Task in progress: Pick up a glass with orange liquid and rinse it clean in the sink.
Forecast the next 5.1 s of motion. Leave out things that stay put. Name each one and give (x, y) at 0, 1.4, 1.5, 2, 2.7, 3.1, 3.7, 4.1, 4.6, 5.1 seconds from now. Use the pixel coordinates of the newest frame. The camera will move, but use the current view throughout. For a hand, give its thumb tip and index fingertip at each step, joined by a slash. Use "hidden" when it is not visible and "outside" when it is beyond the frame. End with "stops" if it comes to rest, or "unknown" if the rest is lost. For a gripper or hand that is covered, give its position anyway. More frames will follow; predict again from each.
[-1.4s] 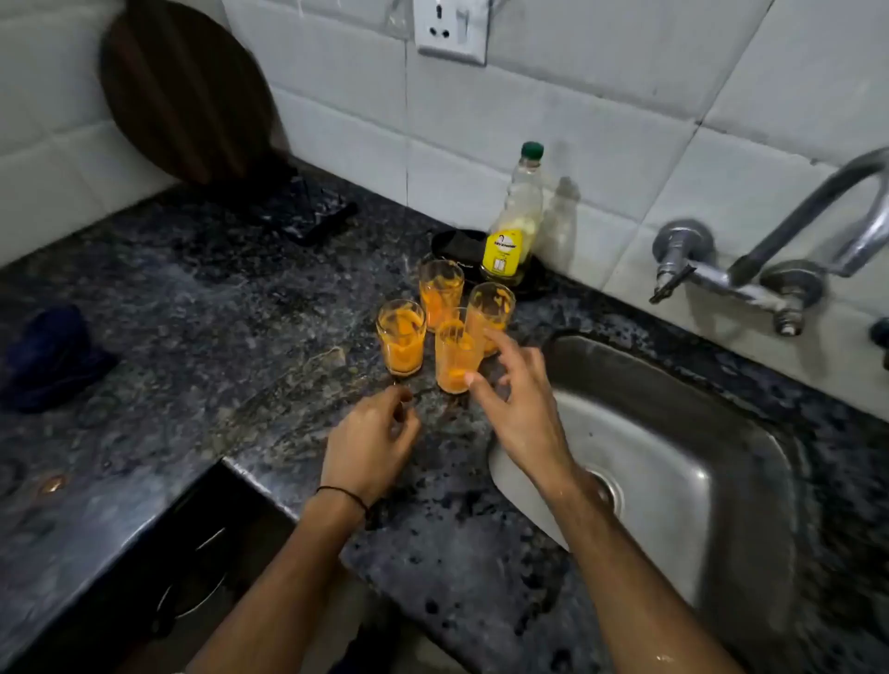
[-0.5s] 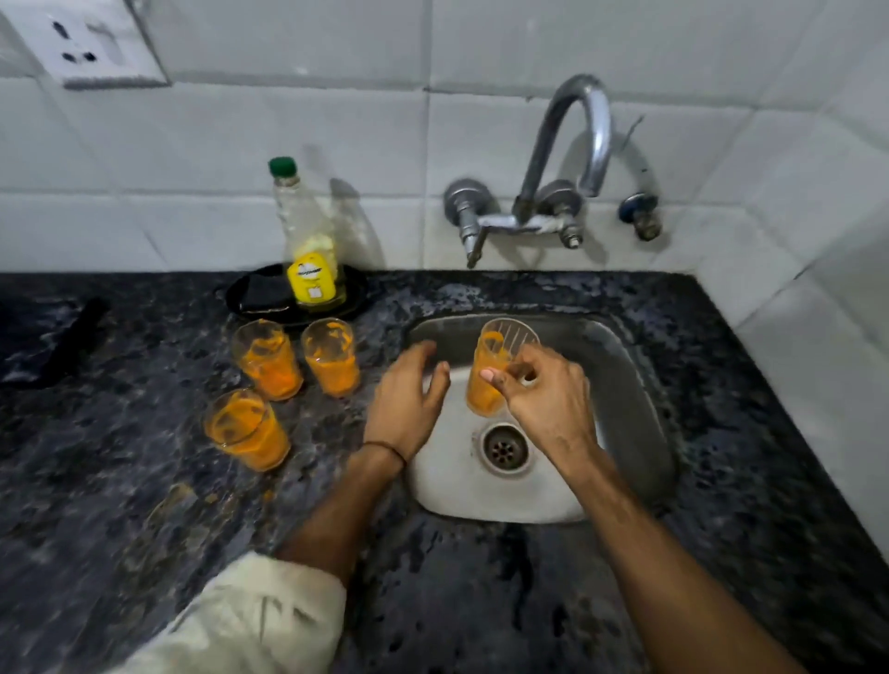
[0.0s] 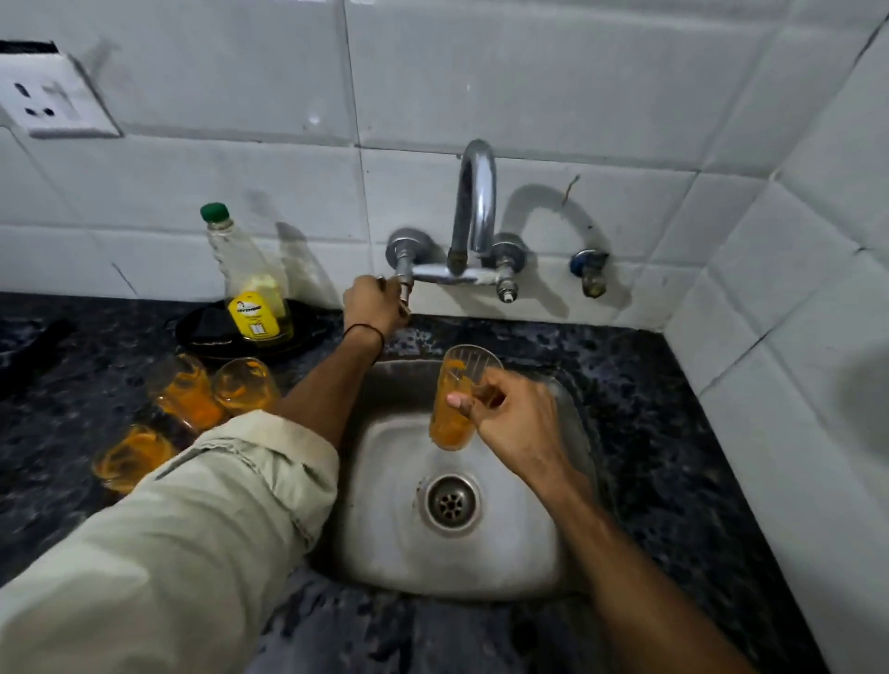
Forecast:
clear ribbed drinking glass: (460, 397) (451, 389) (451, 391) (452, 397) (457, 385) (454, 396) (469, 398) (416, 415) (438, 463) (446, 400)
left hand: (398, 283)/(396, 309) (474, 426)/(461, 389) (477, 428)/(465, 390) (484, 427)/(472, 375) (486, 410)/(463, 382) (470, 429)/(467, 381) (485, 429)/(473, 384) (441, 438)/(457, 398) (473, 473)/(471, 437) (469, 429)/(459, 399)
right hand: (449, 394)/(482, 405) (465, 406)/(455, 410) (462, 409)/(467, 415) (461, 393)/(454, 404) (449, 387)/(438, 386) (485, 421)/(468, 424) (466, 425)/(457, 424) (468, 392)/(437, 399) (442, 396)/(449, 413) (452, 414)/(443, 417)

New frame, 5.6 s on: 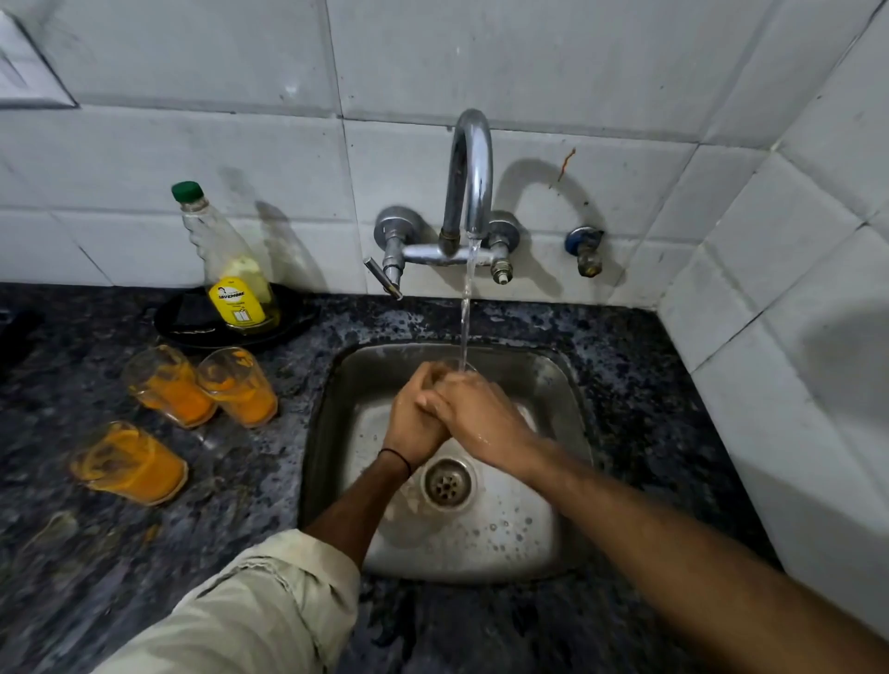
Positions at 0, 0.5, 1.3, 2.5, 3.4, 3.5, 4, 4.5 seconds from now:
clear ribbed drinking glass: (443, 392) (435, 390) (421, 436) (443, 373) (458, 379) (455, 378) (409, 420) (430, 465)
left hand: (458, 403)/(453, 388) (459, 408)/(446, 377) (444, 468)/(438, 427) (472, 404)/(456, 359) (477, 403)/(461, 378) (475, 407)/(460, 374) (409, 449)/(414, 417) (468, 470)/(458, 443)
right hand: (421, 392)/(428, 405) (419, 408)/(419, 411) (432, 398)/(423, 417) (443, 388)/(445, 406) (429, 368)/(431, 391) (427, 391)/(432, 410) (431, 395)/(405, 402) (429, 400)/(434, 425)

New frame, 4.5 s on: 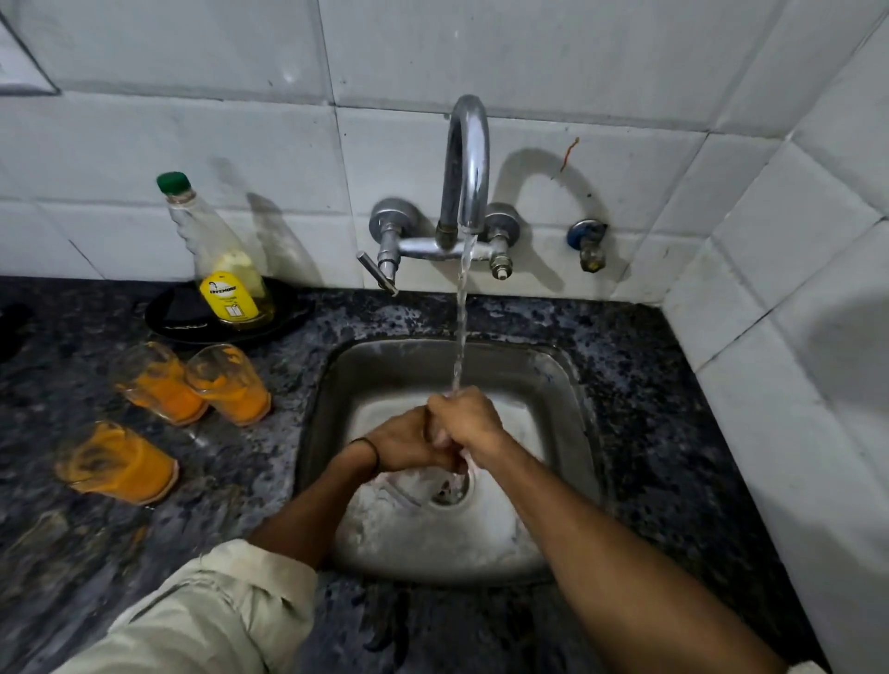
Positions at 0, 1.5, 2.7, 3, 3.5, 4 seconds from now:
clear ribbed drinking glass: (425, 466) (449, 386) (433, 380) (449, 373) (452, 378) (421, 461)
left hand: (464, 472)/(454, 443) (455, 395)/(451, 386) (452, 398)/(440, 373) (453, 385)/(447, 373) (453, 382)/(447, 373) (471, 447)/(466, 456)
right hand: (425, 399)/(430, 424) (412, 353)/(422, 400) (419, 391)/(419, 400) (414, 362)/(414, 373) (417, 350)/(425, 391) (450, 392)/(436, 409)

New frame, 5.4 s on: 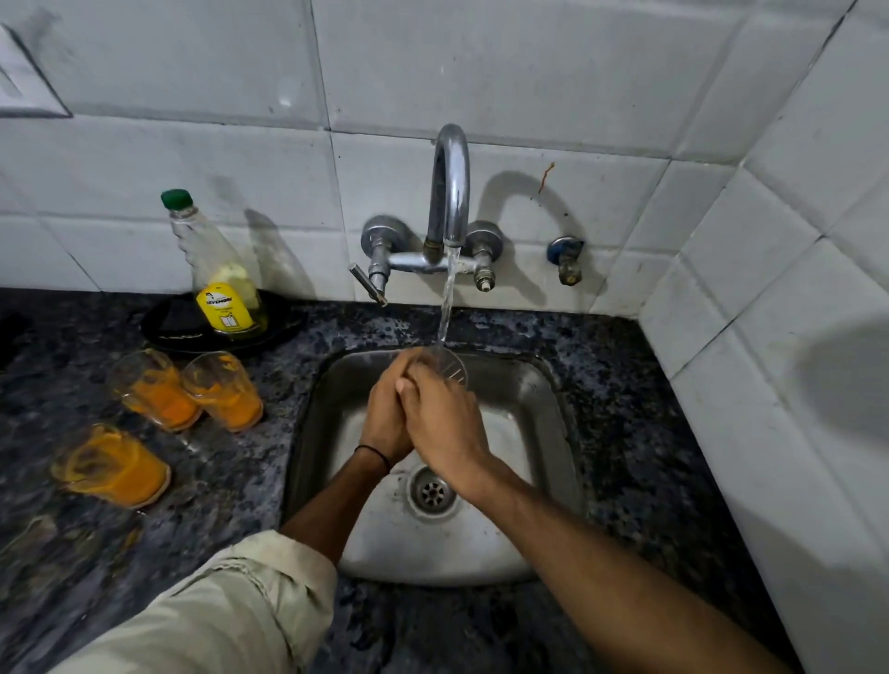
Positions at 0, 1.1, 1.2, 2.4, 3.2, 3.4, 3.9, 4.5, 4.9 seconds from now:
clear ribbed drinking glass: (439, 375) (424, 399) (420, 387) (394, 470) (420, 389) (438, 382) (435, 380) (419, 450) (397, 483)
left hand: (420, 377)/(434, 360) (448, 410)/(430, 404) (433, 412)/(425, 399) (413, 478)/(406, 451) (431, 407)/(427, 383) (442, 385)/(441, 384) (434, 393)/(432, 382) (460, 441)/(456, 434) (431, 500)/(417, 467)
right hand: (403, 377)/(403, 382) (398, 369)/(413, 400) (392, 400)/(405, 422) (393, 445)/(383, 464) (407, 408)/(408, 416) (400, 372)/(424, 415) (406, 384)/(424, 414) (429, 387)/(423, 411) (412, 447)/(408, 471)

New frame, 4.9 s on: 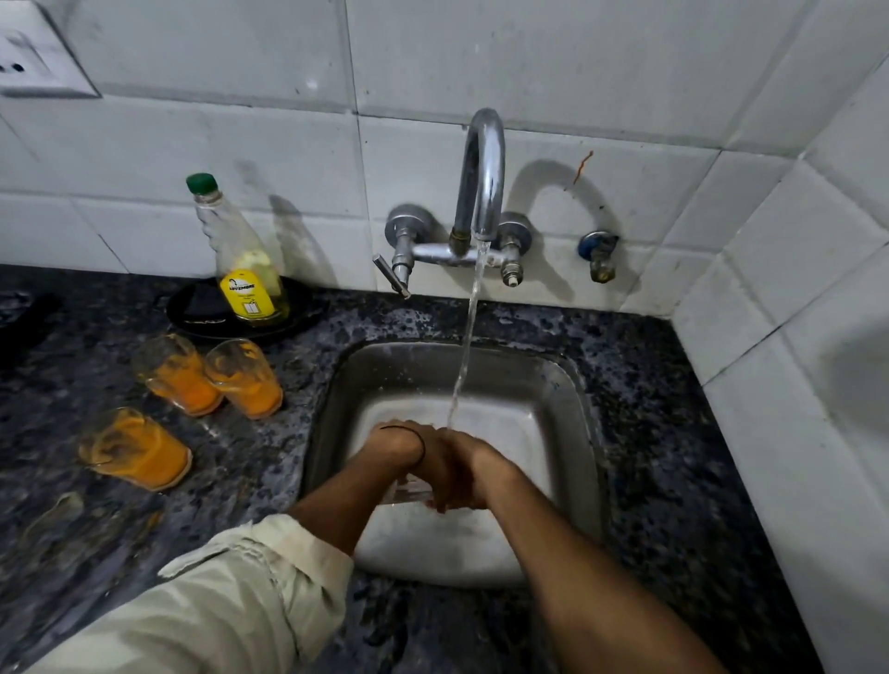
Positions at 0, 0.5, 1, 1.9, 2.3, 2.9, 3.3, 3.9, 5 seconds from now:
clear ribbed drinking glass: (414, 479) (437, 458) (447, 390) (470, 384) (466, 391) (465, 399) (459, 420) (430, 426) (448, 386)
left hand: (448, 499)/(434, 464) (466, 434)/(464, 424) (473, 414)/(468, 384) (451, 401)/(465, 395) (449, 434)/(487, 416) (466, 458)/(481, 449) (452, 473)/(472, 457) (426, 392)/(441, 400) (403, 338)/(411, 344)
right hand: (430, 444)/(425, 468) (421, 392)/(430, 419) (422, 375)/(446, 409) (445, 412)/(468, 365) (460, 415)/(459, 376) (456, 443)/(453, 377) (459, 458)/(442, 403) (421, 373)/(415, 399) (462, 340)/(472, 371)

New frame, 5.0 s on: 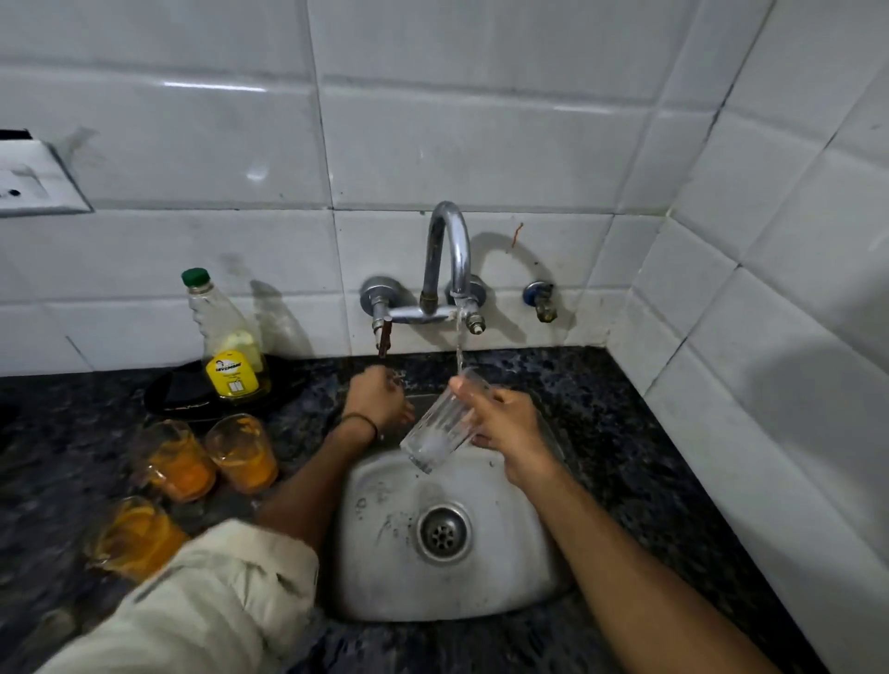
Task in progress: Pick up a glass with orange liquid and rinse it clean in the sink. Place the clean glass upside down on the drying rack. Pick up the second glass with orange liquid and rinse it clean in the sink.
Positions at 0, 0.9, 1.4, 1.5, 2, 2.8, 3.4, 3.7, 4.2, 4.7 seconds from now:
clear ribbed drinking glass: (444, 422) (426, 444) (313, 418) (263, 402) outside outside outside stops
clear ribbed drinking glass: (136, 539) (136, 539) (136, 539) (136, 539) (136, 539) (136, 539) (136, 539) (136, 539) (136, 539) (164, 537)
left hand: (394, 389)/(401, 394) (458, 442)/(427, 400) (278, 433)/(259, 398) (167, 453)/(172, 433) outside outside outside outside (85, 629)/(83, 593) (107, 627)/(102, 591)
right hand: (453, 380)/(462, 407) (439, 492)/(445, 446) (279, 455)/(300, 415) (220, 435)/(254, 413) outside outside outside outside (87, 568)/(117, 522) (134, 567)/(152, 543)

